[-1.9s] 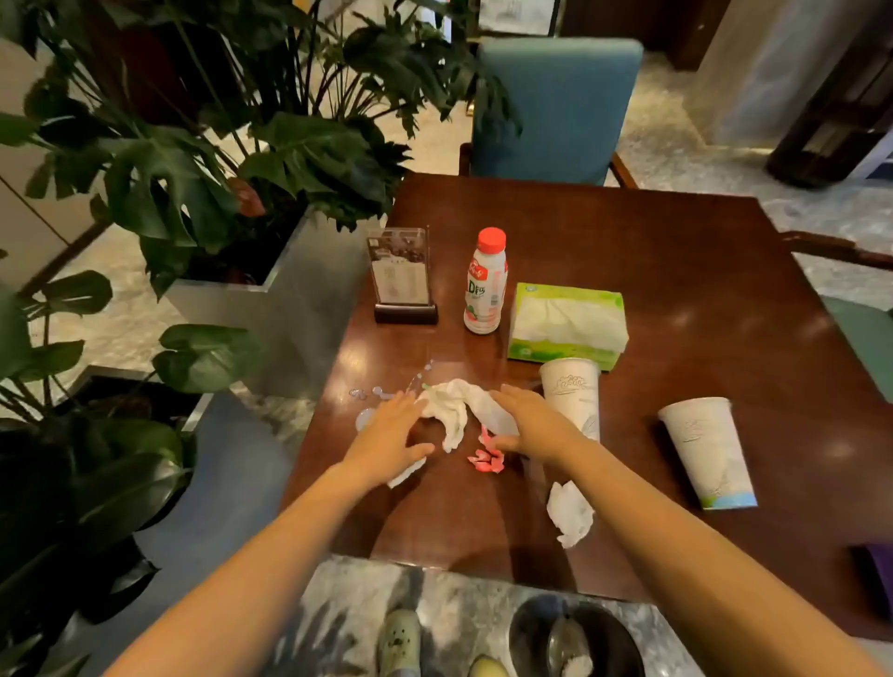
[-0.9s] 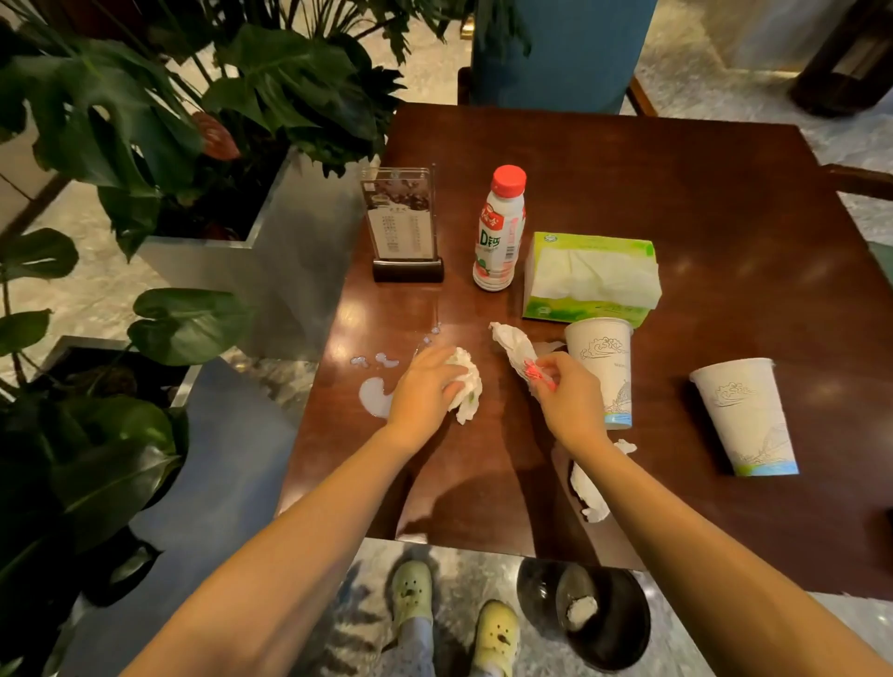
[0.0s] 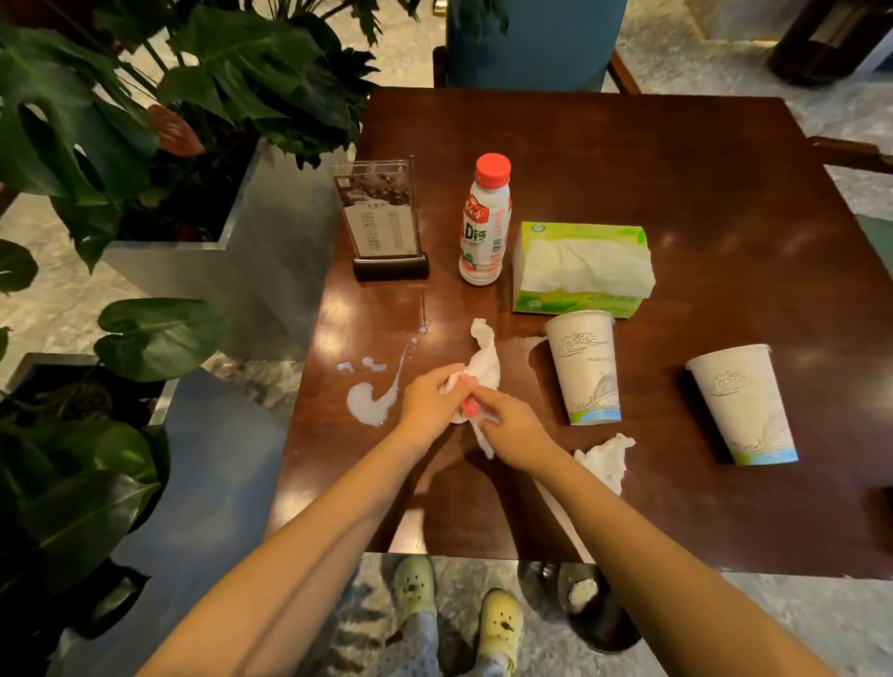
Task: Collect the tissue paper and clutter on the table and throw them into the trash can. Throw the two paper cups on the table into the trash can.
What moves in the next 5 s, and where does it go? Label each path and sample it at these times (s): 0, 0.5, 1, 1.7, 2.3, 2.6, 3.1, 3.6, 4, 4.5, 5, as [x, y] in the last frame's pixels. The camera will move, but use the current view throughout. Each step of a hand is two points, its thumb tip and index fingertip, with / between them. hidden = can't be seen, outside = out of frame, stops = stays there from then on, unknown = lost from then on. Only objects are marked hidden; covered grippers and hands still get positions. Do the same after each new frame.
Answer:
large crumpled white tissue: [483, 366] [534, 434] [534, 434] [540, 445] [676, 511] [743, 564] [737, 615] [597, 607] [577, 583] stops
crumpled white tissue: [453, 387] [468, 392] [491, 411] hidden hidden hidden hidden hidden hidden hidden hidden
small crumpled white tissue: [606, 461] [592, 480] [596, 445] [547, 432] hidden hidden hidden hidden hidden hidden hidden
red wrapper: [472, 408] [473, 423] [496, 443] [510, 452] [684, 523] [783, 599] [779, 653] [631, 585] hidden hidden hidden
left hand: [474, 377]/[471, 368] [481, 397]/[486, 387] [504, 416]/[511, 408] [527, 422]/[530, 408] [702, 489]/[710, 488] [799, 562]/[804, 542] [786, 563]/[797, 526] [782, 559]/[794, 522] [777, 556]/[794, 521] [775, 572]/[790, 527] [658, 488]/[649, 395]
right hand: [483, 416]/[465, 394] [580, 466]/[578, 435] [594, 435]/[589, 420] [523, 450]/[539, 403] [721, 500]/[721, 471] [816, 581]/[817, 555] [808, 649]/[817, 636] [671, 613]/[683, 600] [685, 617]/[699, 605] [840, 648]/[844, 612] [785, 439]/[813, 417]

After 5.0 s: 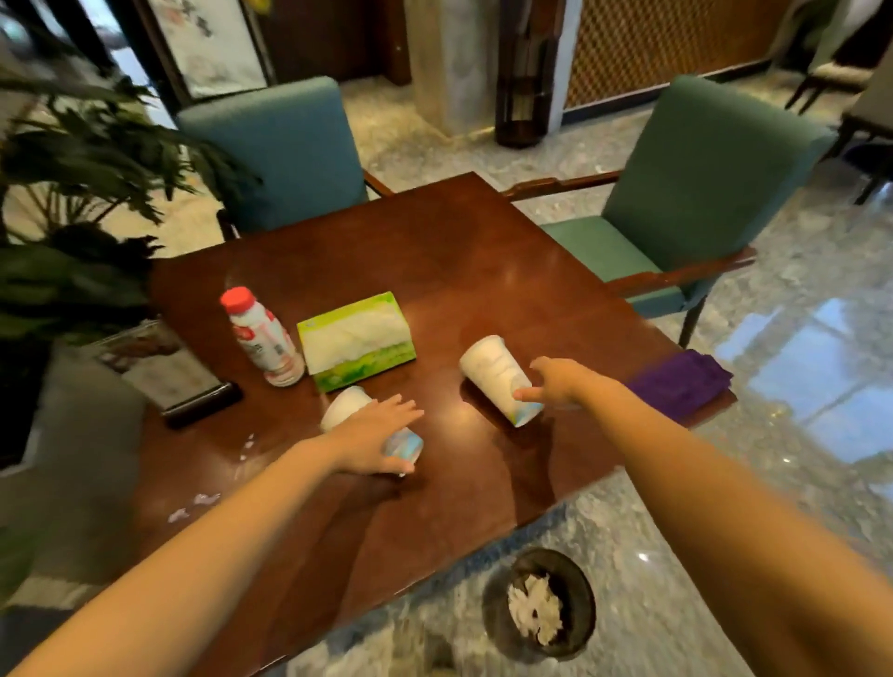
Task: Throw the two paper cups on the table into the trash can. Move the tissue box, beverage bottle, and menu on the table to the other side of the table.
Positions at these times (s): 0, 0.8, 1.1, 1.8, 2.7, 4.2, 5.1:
white paper cup: [366, 423] [380, 420] [460, 405] [693, 475] [552, 593] [621, 615] hidden
white paper cup: [500, 378] [493, 380] [567, 385] [794, 520] [600, 612] [645, 639] hidden
left hand: [429, 473]/[423, 409] [400, 457]/[419, 410] [482, 443]/[492, 398] [690, 500]/[694, 456] [561, 605]/[542, 572] [682, 523]/[663, 505] [354, 382]/[346, 364]
right hand: [512, 395]/[535, 370] [487, 410]/[518, 378] [559, 407]/[600, 384] [797, 526]/[845, 518] [596, 612]/[620, 598] [727, 531]/[731, 505] [421, 377]/[423, 328]

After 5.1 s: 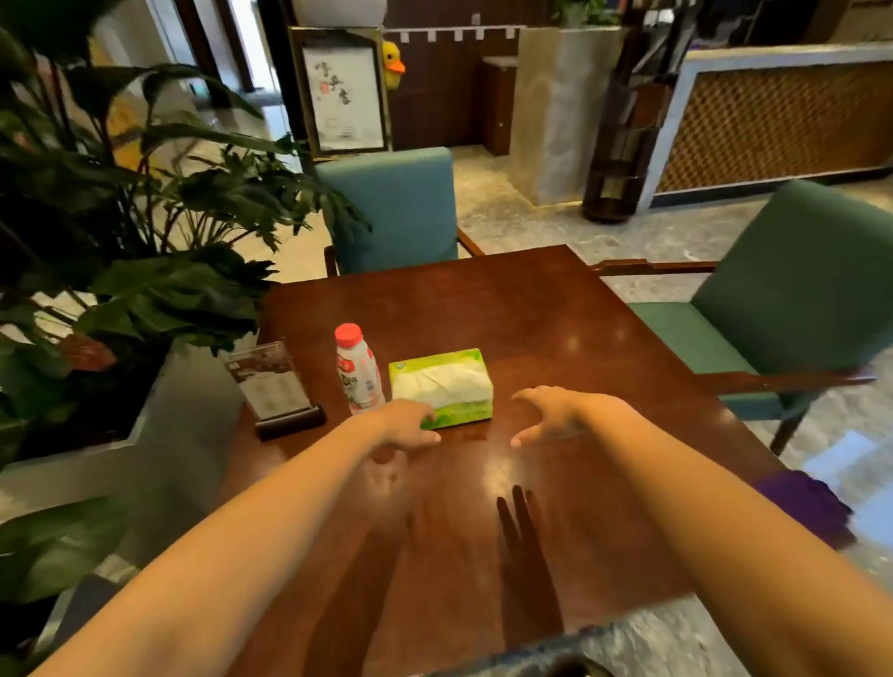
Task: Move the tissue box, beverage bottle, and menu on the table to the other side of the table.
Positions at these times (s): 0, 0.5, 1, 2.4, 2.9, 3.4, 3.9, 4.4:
green tissue box: [441, 388] [442, 392] [446, 397] [559, 380] [681, 394] [687, 412] [679, 409] [679, 409]
left hand: [441, 433]/[433, 413] [433, 403]/[417, 350] [436, 406]/[416, 356] [539, 381]/[536, 342] [663, 383]/[678, 352] [676, 391]/[711, 356] [638, 361]/[645, 332] [462, 315]/[453, 295]
right hand: [508, 443]/[512, 392] [452, 407]/[459, 350] [468, 399]/[462, 348] [586, 376]/[581, 338] [712, 395]/[728, 369] [717, 420]/[754, 390] [699, 385]/[716, 353] [519, 315]/[512, 284]

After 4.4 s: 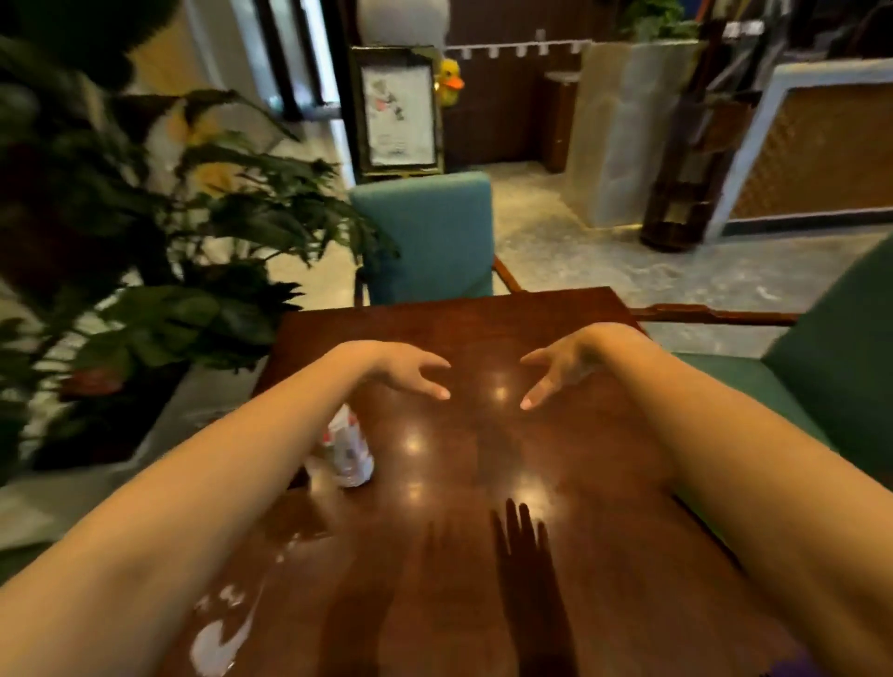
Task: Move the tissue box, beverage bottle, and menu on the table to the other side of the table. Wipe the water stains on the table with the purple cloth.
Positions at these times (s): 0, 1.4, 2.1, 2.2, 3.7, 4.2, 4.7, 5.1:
white beverage bottle with red cap: [345, 445] [358, 435] [570, 403] [604, 398] [715, 397] stops
menu in acrylic stand: hidden [271, 441] [459, 375] [488, 373] [621, 370] stops
left hand: [452, 396]/[450, 363] [248, 409]/[249, 410] [454, 343]/[452, 337] [488, 338]/[484, 334] [667, 354]/[660, 331] [761, 465]/[759, 417] outside/[885, 626] outside/[851, 663]
right hand: [519, 405]/[522, 355] [346, 441]/[344, 412] [560, 404]/[567, 380] [595, 398]/[601, 375] [748, 409]/[786, 377] [870, 556]/outside outside outside

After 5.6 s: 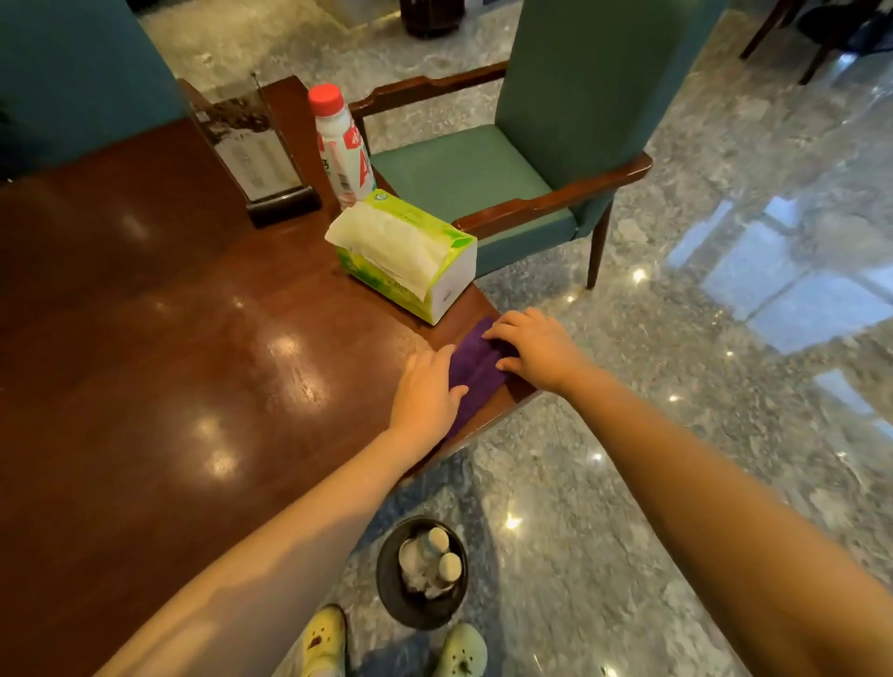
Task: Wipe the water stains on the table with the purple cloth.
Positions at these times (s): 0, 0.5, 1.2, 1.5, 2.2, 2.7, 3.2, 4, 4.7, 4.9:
purple cloth: [474, 370] [458, 354] [52, 425] outside outside outside outside [87, 332] [110, 403] [46, 426]
left hand: [467, 382]/[451, 342] [435, 355]/[441, 327] outside outside outside outside outside outside outside outside
right hand: [494, 359]/[482, 327] [483, 370]/[486, 333] [23, 418]/[33, 393] outside outside outside outside [16, 370]/[39, 334] [34, 456]/[51, 409] outside

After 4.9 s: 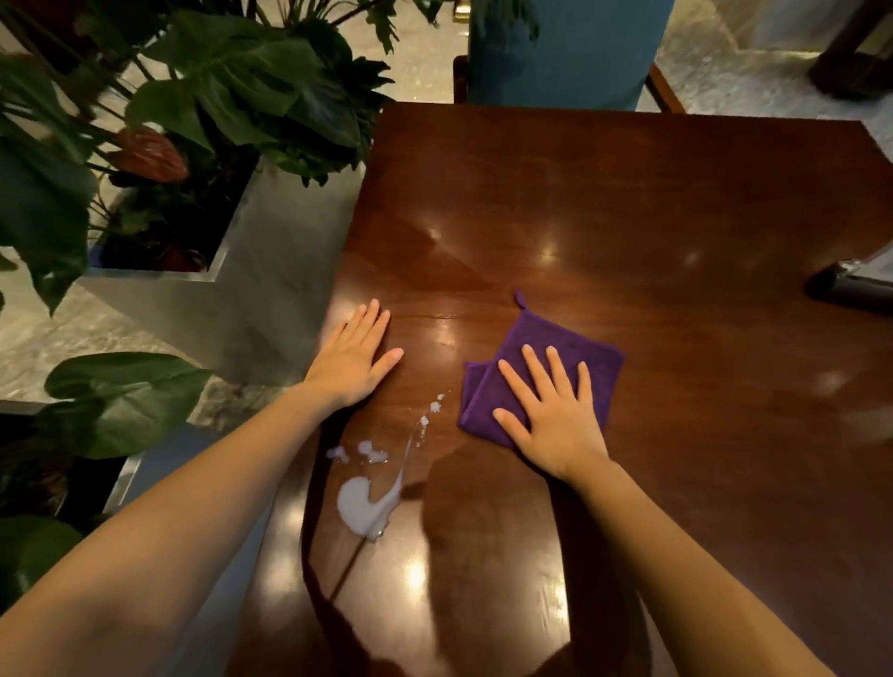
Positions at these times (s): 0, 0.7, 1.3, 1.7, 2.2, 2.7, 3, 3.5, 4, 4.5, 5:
purple cloth: [541, 385] [381, 394] [342, 469] [352, 529] [403, 593] [482, 602] [495, 591] [511, 597] [481, 592] [468, 650] [513, 572]
left hand: [398, 350]/[383, 307] [318, 617]/[274, 572] [315, 650]/[267, 601] [313, 675]/[267, 605] outside/[281, 600] [372, 670]/[326, 583] [477, 605]/[466, 522] [488, 573]/[478, 537] [460, 622]/[466, 579] [319, 649]/[291, 587] outside/[291, 591]
right hand: [499, 408]/[506, 359] [335, 422]/[342, 375] [304, 500]/[295, 453] [315, 597]/[305, 513] [386, 670]/[351, 580] [465, 674]/[428, 593] [513, 595]/[491, 521] [534, 561]/[523, 532] [516, 617]/[505, 588] outside/[415, 634] [481, 613]/[461, 552]

